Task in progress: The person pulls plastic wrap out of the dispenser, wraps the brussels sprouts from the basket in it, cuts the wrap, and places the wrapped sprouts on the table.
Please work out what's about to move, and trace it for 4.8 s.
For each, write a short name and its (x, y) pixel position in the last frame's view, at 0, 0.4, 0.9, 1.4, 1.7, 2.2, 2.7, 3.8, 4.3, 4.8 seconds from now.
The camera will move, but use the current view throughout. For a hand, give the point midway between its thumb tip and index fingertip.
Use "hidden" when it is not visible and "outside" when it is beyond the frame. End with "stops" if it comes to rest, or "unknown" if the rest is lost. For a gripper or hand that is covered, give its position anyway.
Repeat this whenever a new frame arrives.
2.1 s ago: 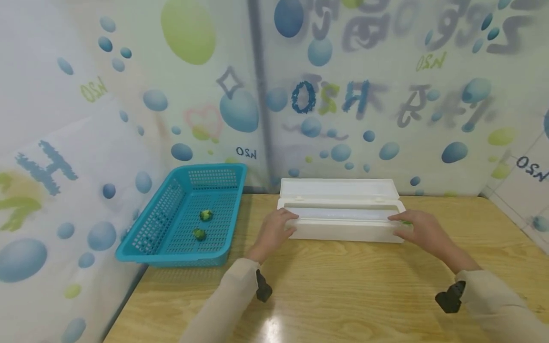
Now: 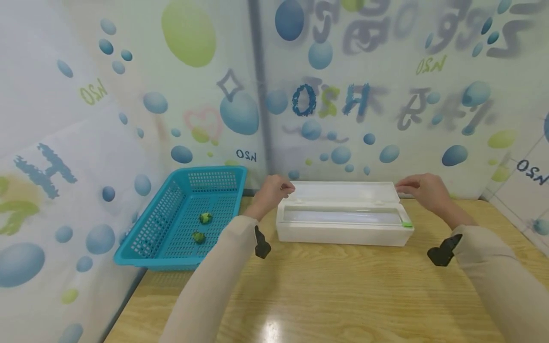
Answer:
clear plastic wrap: (344, 203) (345, 197) (346, 191) (347, 183) (348, 178) (350, 172) (351, 170) (360, 209) (360, 236) (357, 260)
left hand: (290, 191) (288, 180) (287, 166) (285, 151) (285, 141) (283, 128) (284, 126) (285, 220) (289, 266) (293, 302)
right hand: (394, 188) (399, 177) (405, 164) (412, 147) (416, 137) (424, 122) (431, 117) (470, 192) (463, 236) (450, 284)

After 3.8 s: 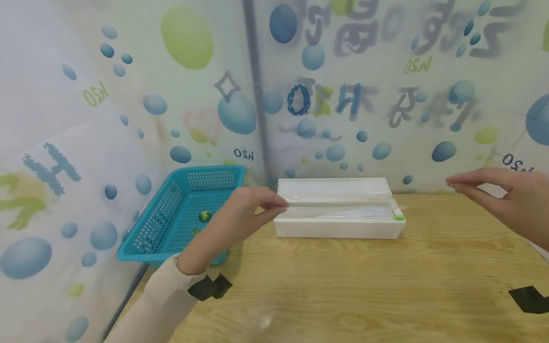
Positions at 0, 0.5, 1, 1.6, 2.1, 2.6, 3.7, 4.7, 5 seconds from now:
clear plastic wrap: (352, 201) (352, 227) (350, 250) (346, 264) (344, 269) stops
left hand: (280, 211) (284, 255) (289, 291) (287, 315) (285, 321) (274, 305) (215, 192) (198, 205) (199, 208)
right hand: (452, 182) (446, 223) (437, 270) (418, 303) (408, 317) stops

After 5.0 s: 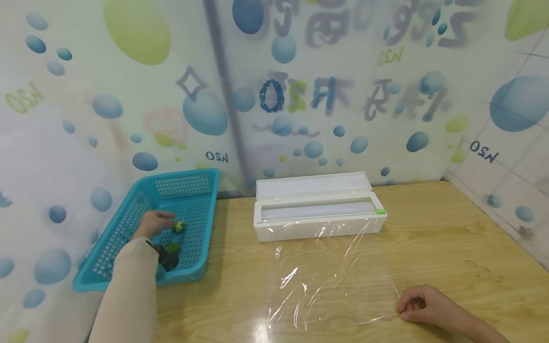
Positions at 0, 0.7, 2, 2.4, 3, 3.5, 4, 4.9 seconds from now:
brussels sprout: (179, 227) (180, 227) (181, 224) (178, 214) (180, 201) (197, 194) (234, 201) (300, 247)
left hand: (171, 219) (173, 224) (174, 225) (172, 216) (178, 201) (196, 194) (231, 201) (299, 252)

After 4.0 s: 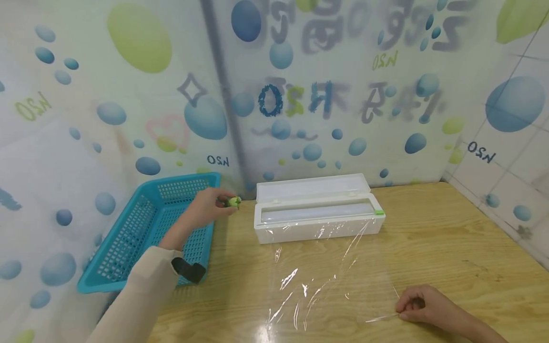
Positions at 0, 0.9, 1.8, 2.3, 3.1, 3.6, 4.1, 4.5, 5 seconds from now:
brussels sprout: (233, 202) (298, 247) (321, 284) stops
left hand: (232, 203) (298, 252) (321, 287) (321, 291) (317, 287) (299, 292) (282, 315) (274, 328) (270, 334)

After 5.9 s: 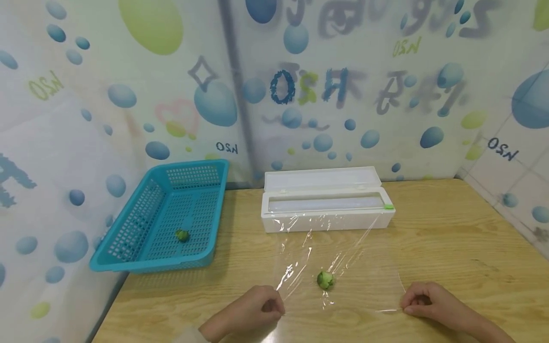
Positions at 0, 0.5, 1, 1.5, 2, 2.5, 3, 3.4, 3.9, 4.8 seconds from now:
clear plastic wrap: (337, 263) (338, 262) (335, 257) (335, 253) (333, 251) stops
left hand: (275, 316) (277, 308) (275, 291) (278, 272) (278, 270) (277, 271) (274, 272) (274, 274) (272, 274) (316, 280)
right hand: (402, 309) (401, 302) (394, 284) (393, 273) (384, 269) (385, 270) (386, 271) (388, 272) (390, 269) (330, 278)

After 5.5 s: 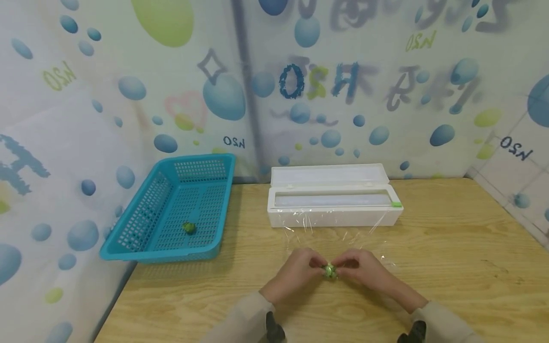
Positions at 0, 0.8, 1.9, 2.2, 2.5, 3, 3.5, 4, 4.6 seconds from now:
clear plastic wrap: (336, 243) (336, 241) (336, 235) (335, 234) (335, 233) (335, 231) (335, 230) (334, 226) (334, 225)
brussels sprout: (329, 271) (328, 267) (328, 259) (329, 257) (329, 255) (328, 252) (326, 249) (325, 245) (326, 241)
left hand: (322, 270) (323, 268) (323, 259) (323, 259) (323, 256) (322, 251) (320, 248) (321, 248) (319, 242)
right hand: (330, 268) (325, 262) (325, 257) (326, 255) (326, 251) (328, 251) (325, 248) (325, 244) (324, 239)

